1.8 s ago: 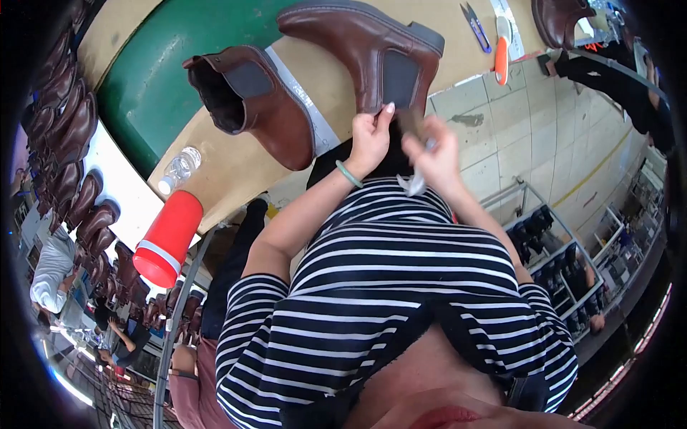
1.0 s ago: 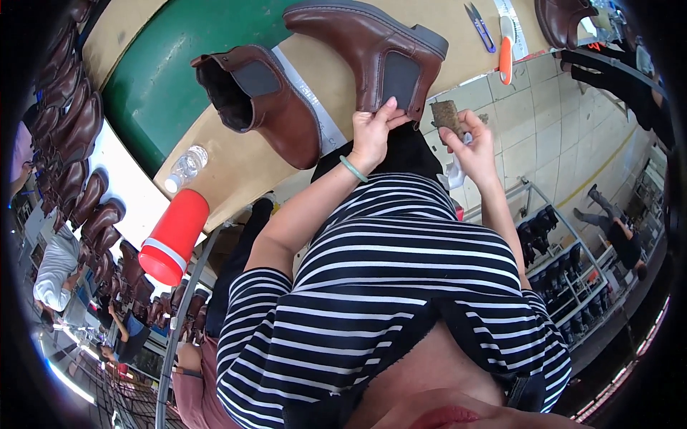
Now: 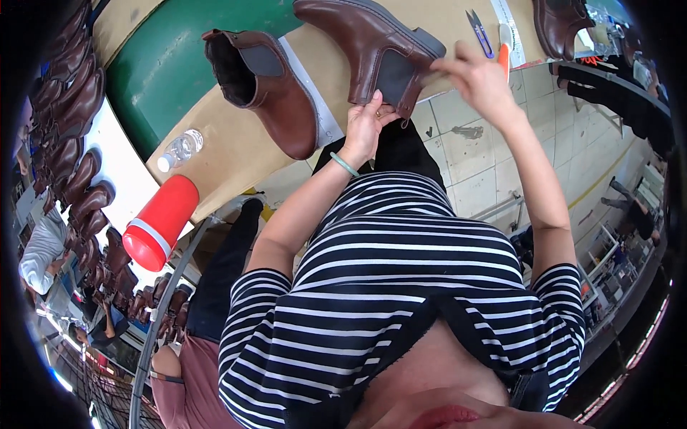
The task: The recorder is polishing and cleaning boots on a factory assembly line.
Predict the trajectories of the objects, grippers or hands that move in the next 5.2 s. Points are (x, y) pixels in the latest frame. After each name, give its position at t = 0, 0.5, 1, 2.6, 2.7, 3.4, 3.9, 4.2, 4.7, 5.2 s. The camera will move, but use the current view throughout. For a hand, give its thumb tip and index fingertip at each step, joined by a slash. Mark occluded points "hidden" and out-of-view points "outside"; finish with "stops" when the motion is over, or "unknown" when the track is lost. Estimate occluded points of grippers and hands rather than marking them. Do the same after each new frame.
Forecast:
brown leather ankle boot: (376, 49) (377, 39) (377, 44) (372, 29) (372, 29) (374, 29) (378, 24) (378, 22) (381, 19) (384, 18)
brown sponge block: (432, 76) (410, 99) (454, 24) (473, 17) stops
white cloth: hidden hidden hidden hidden hidden hidden (449, 22) (450, 27) (470, 45) (488, 65)
left hand: (377, 92)/(391, 96) (378, 83)/(392, 93) (400, 102)/(400, 99) (400, 87)/(408, 86) (400, 88)/(408, 86) (401, 84)/(407, 86) (406, 74)/(414, 77) (406, 73)/(418, 70) (418, 62)/(423, 69) (420, 60)/(425, 67)
right hand: (449, 77)/(435, 65) (428, 87)/(408, 83) (467, 44)/(456, 24) (417, 84)/(413, 73) (416, 83)/(413, 72) (425, 76)/(421, 73) (431, 71)/(428, 66) (434, 79)/(427, 71) (438, 59)/(435, 55) (446, 54)/(444, 50)

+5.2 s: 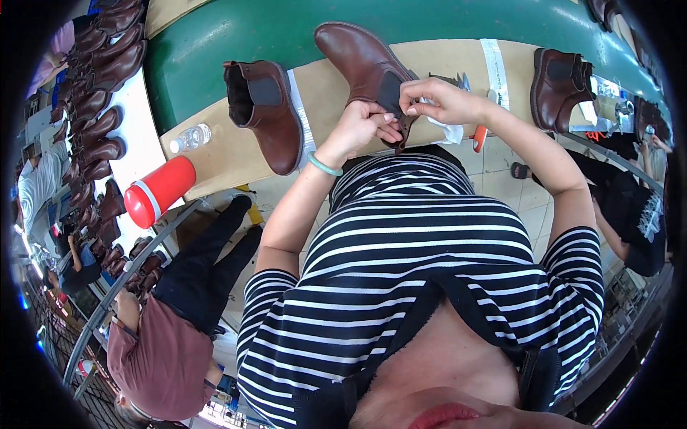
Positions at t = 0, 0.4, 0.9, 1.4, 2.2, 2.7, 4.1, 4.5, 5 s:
brown leather ankle boot: (370, 73) (370, 73) (368, 72) (370, 73) (388, 64) (393, 53) outside stops
brown leather ankle boot: (266, 112) (266, 112) (266, 112) (266, 112) (266, 112) (267, 114) outside outside outside
white cloth: (449, 129) (450, 130) (451, 132) (453, 133) (489, 120) hidden (515, 14) (494, 8) outside
left hand: (392, 114)/(396, 121) (390, 114)/(395, 120) (390, 115)/(396, 120) (391, 114)/(396, 119) (203, 120)/(198, 115) (243, 95)/(240, 96) outside outside (337, 77)/(328, 63)
right hand: (412, 114)/(410, 110) (405, 117)/(408, 113) (409, 118)/(405, 111) (411, 110)/(409, 107) (462, 74)/(463, 77) (442, 38)/(443, 37) outside outside outside

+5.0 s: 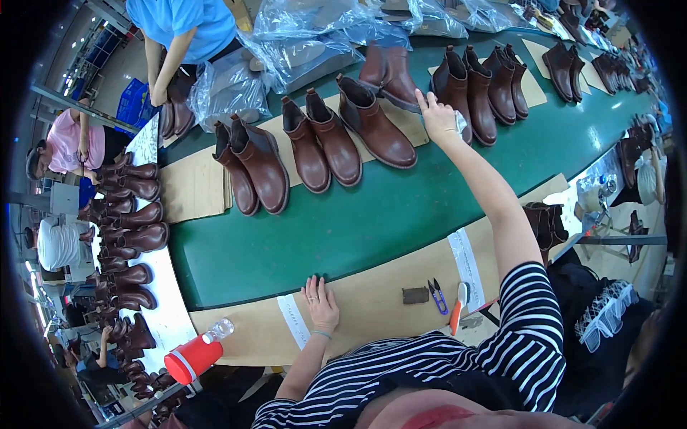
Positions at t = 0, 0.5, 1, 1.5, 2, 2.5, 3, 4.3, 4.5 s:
brown leather ankle boot: (392, 77) (414, 113) (419, 116) (417, 108) (420, 115) (425, 117) (429, 122) (414, 143) (378, 174)
brown sponge block: (415, 295) (415, 295) (415, 295) (415, 295) (415, 295) (415, 295) (415, 295) (409, 294) (427, 260)
white cloth: (459, 122) (470, 184) (453, 183) (446, 170) (446, 175) (455, 175) (464, 185) (445, 272) (436, 298)
left hand: (331, 292)/(322, 279) (333, 288)/(325, 276) (333, 288)/(326, 277) (330, 289)/(323, 277) (331, 290)/(324, 279) (330, 290)/(324, 278) (330, 290)/(324, 278) (419, 211)/(373, 157) (394, 246)/(345, 192)
right hand: (431, 113)/(425, 91) (446, 174)/(440, 149) (440, 157)/(463, 140) (422, 142)/(443, 132) (425, 141)/(443, 130) (433, 145)/(447, 127) (443, 158)/(458, 131) (416, 297)/(418, 287) (421, 264)/(431, 250)

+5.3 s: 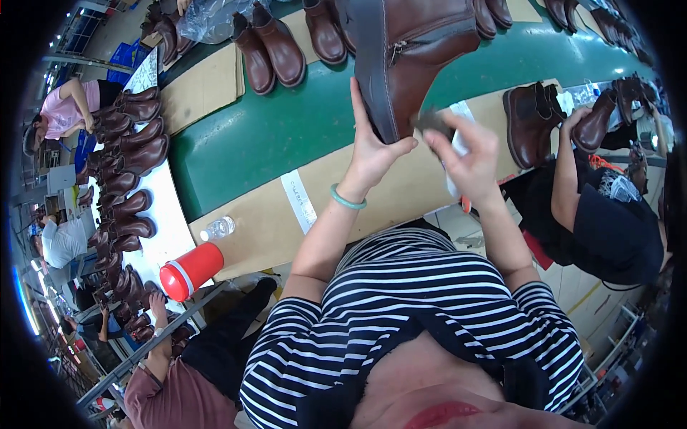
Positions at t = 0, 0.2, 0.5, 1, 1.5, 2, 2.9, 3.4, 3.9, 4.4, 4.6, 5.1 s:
brown leather ankle boot: (403, 54) (406, 49) (421, 50) (415, 55) (438, 52) (450, 53) (461, 32) outside (432, 1) stops
brown sponge block: (433, 123) (427, 125) (430, 103) (442, 146) (448, 92) (460, 131) (402, 166) (416, 162) stops
white cloth: (455, 166) (449, 150) (451, 135) (460, 180) (462, 128) (478, 159) (460, 181) (452, 189) (439, 163) (380, 195) (343, 212) (315, 200)
small clear plastic bottle: (218, 228) (218, 228) (218, 228) (218, 228) (218, 228) (218, 228) (218, 228) (218, 228) (218, 228) (218, 228) (218, 228) (223, 210)
left hand: (412, 142)/(352, 78) (419, 144)/(360, 81) (426, 148)/(370, 87) (420, 144)/(363, 84) (437, 138)/(386, 82) (446, 135)/(400, 76) (462, 86)/(450, 67) (444, 15)/(454, 17) (380, 111)/(382, 107) (246, 246)/(232, 269) (229, 247)/(217, 274) (242, 198)/(220, 196)
right hand: (425, 133)/(434, 114) (424, 136)/(432, 120) (434, 125)/(439, 111) (441, 148)/(449, 133) (446, 113)/(453, 101) (460, 135)/(465, 123) (416, 174)/(415, 151) (446, 173)/(443, 167) (446, 144)/(437, 141) (360, 178)/(356, 173) (325, 196)/(322, 190) (304, 179)/(299, 168)

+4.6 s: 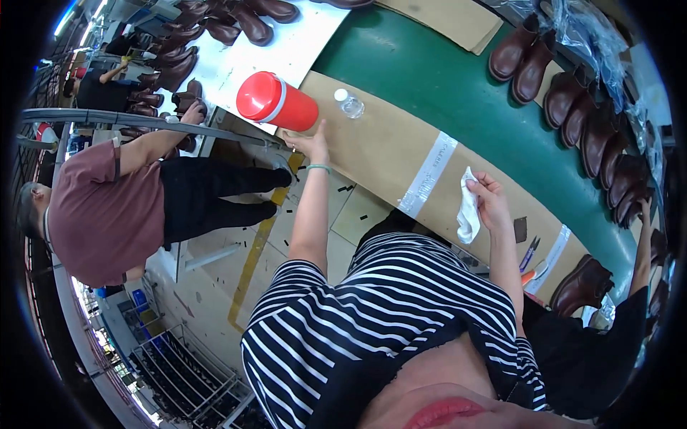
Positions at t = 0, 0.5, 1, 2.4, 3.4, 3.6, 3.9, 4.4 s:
white cloth: (468, 207) (463, 178) (490, 176) (533, 236) (521, 264) (511, 253) (511, 216) (501, 201)
small clear plastic bottle: (349, 104) (375, 96) (509, 138) (353, 100) stops
brown leather ankle boot: (562, 97) (562, 97) (562, 97) (562, 97) (487, 174) (467, 180) (451, 200) (451, 200)
brown leather ankle boot: (580, 116) (580, 116) (580, 116) (580, 116) (513, 198) (492, 208) (483, 213) (481, 214)
left hand: (324, 124)/(285, 131) (388, 105)/(374, 83) (485, 132)/(509, 124) (468, 111)/(462, 96) (514, 181)/(507, 167) (479, 223)/(485, 202) (502, 182)/(511, 159) (507, 174)/(506, 172)
right hand: (471, 183)/(470, 176) (475, 157)/(476, 145) (508, 164)/(515, 155) (548, 227)/(550, 228) (539, 244)/(540, 239) (529, 234)/(529, 230) (522, 190)/(523, 187) (517, 175)/(520, 175)

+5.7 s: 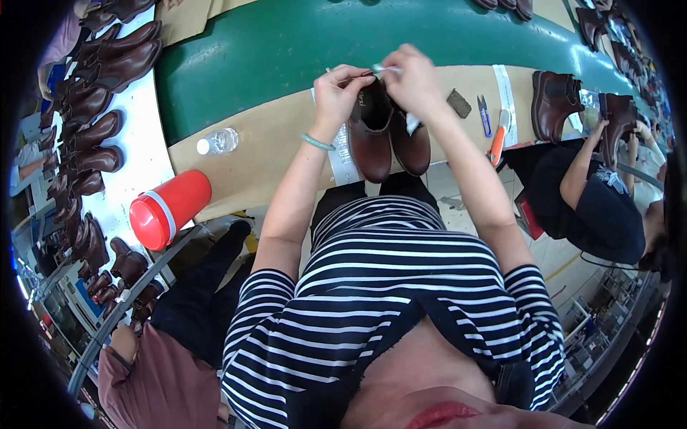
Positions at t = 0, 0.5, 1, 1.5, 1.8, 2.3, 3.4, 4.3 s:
white cloth: (406, 107) (480, 145) (488, 154) (500, 145) (492, 147) (468, 139) (401, 143) (480, 188)
brown leather ankle boot: (370, 131) (512, 107) (512, 107) (512, 107) (512, 107) (512, 107) (399, 135) (357, 129)
brown leather ankle boot: (411, 142) (416, 130) (419, 126) (441, 131) (439, 129) (439, 134) (424, 119) (424, 119)
left hand: (365, 78)/(367, 74) (386, 74)/(378, 65) (411, 115)/(398, 97) (443, 149)/(428, 114) (444, 140)/(421, 104) (439, 136)/(427, 97) (366, 139)/(329, 115) (352, 176)/(345, 170)
right hand: (391, 67)/(393, 62) (470, 116)/(466, 114) (476, 126)/(472, 126) (484, 121)/(477, 118) (473, 121)/(464, 119) (449, 120)/(447, 117) (363, 122)/(362, 117) (467, 165)/(452, 153)

